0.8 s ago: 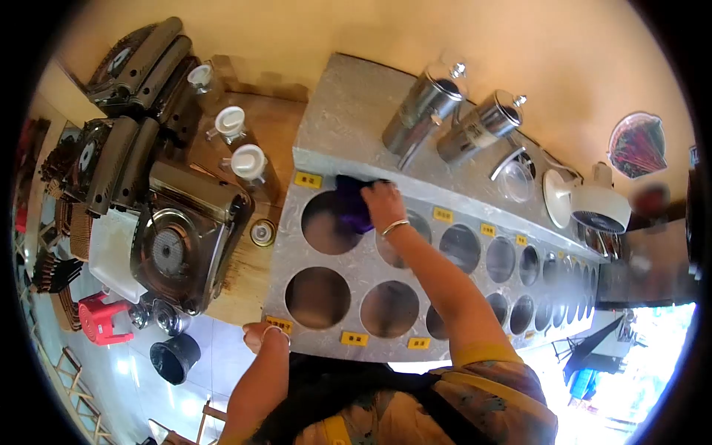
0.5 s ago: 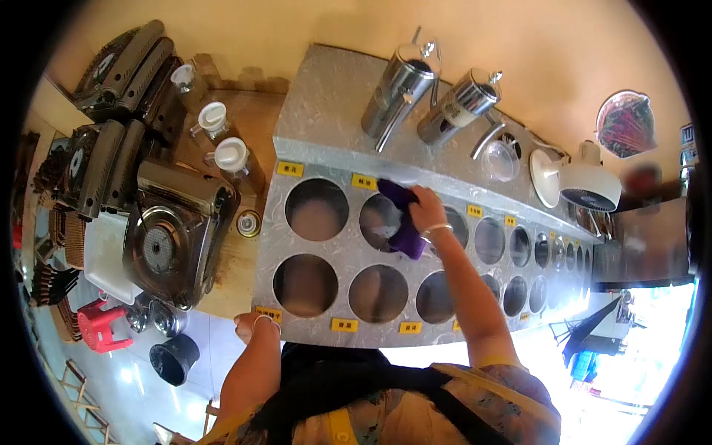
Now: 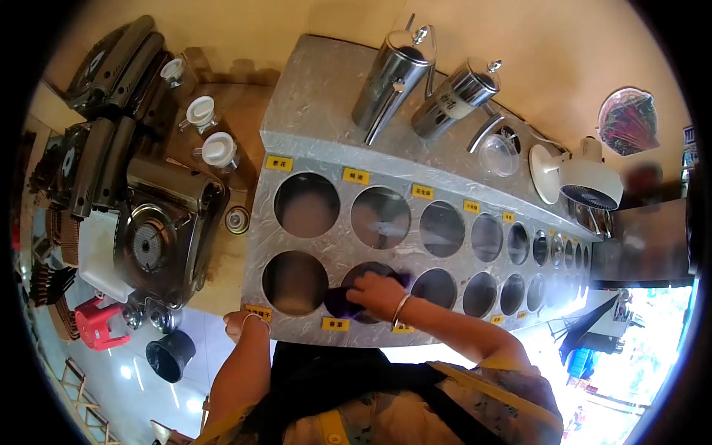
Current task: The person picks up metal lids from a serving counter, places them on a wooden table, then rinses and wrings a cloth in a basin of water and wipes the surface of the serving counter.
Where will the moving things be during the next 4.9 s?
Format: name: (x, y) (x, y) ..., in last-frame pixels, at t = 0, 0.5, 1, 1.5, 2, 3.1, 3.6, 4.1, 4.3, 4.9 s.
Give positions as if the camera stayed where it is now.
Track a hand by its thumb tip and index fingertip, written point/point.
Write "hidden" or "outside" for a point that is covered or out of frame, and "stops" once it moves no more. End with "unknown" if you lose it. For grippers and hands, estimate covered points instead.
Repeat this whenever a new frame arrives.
purple cloth: (354, 300) (405, 197) (407, 225) (383, 264) (332, 334) (397, 345) (398, 329) (457, 361) (457, 323) (434, 358)
left hand: (236, 318)/(241, 318) (235, 313)/(237, 313) (234, 316)/(237, 315) (234, 319)/(240, 316) (231, 316)/(241, 314) (290, 357)/(293, 354) (347, 363)/(351, 360) (394, 350)/(393, 344) (409, 330)/(404, 326) (404, 318)/(390, 312)
right hand: (361, 294)/(354, 289) (426, 206)/(420, 195) (418, 227)/(415, 220) (403, 277)/(395, 267) (333, 326)/(324, 303) (413, 336)/(414, 329) (405, 330)/(403, 324) (461, 352)/(459, 342) (460, 325)/(463, 311) (442, 363)/(444, 353)

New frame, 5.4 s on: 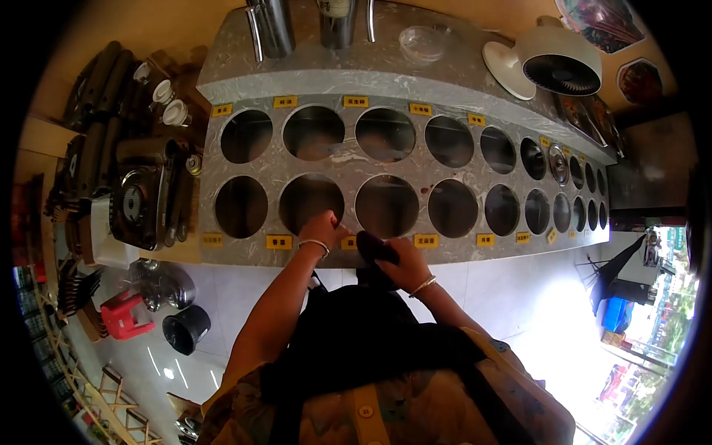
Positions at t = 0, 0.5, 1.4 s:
purple cloth: (374, 258) (338, 238) (303, 253)
left hand: (346, 231)/(333, 226) (325, 241)/(321, 236) (293, 260)/(298, 243)
right hand: (381, 262)/(387, 248) (337, 249)/(338, 238) (310, 270)/(302, 246)

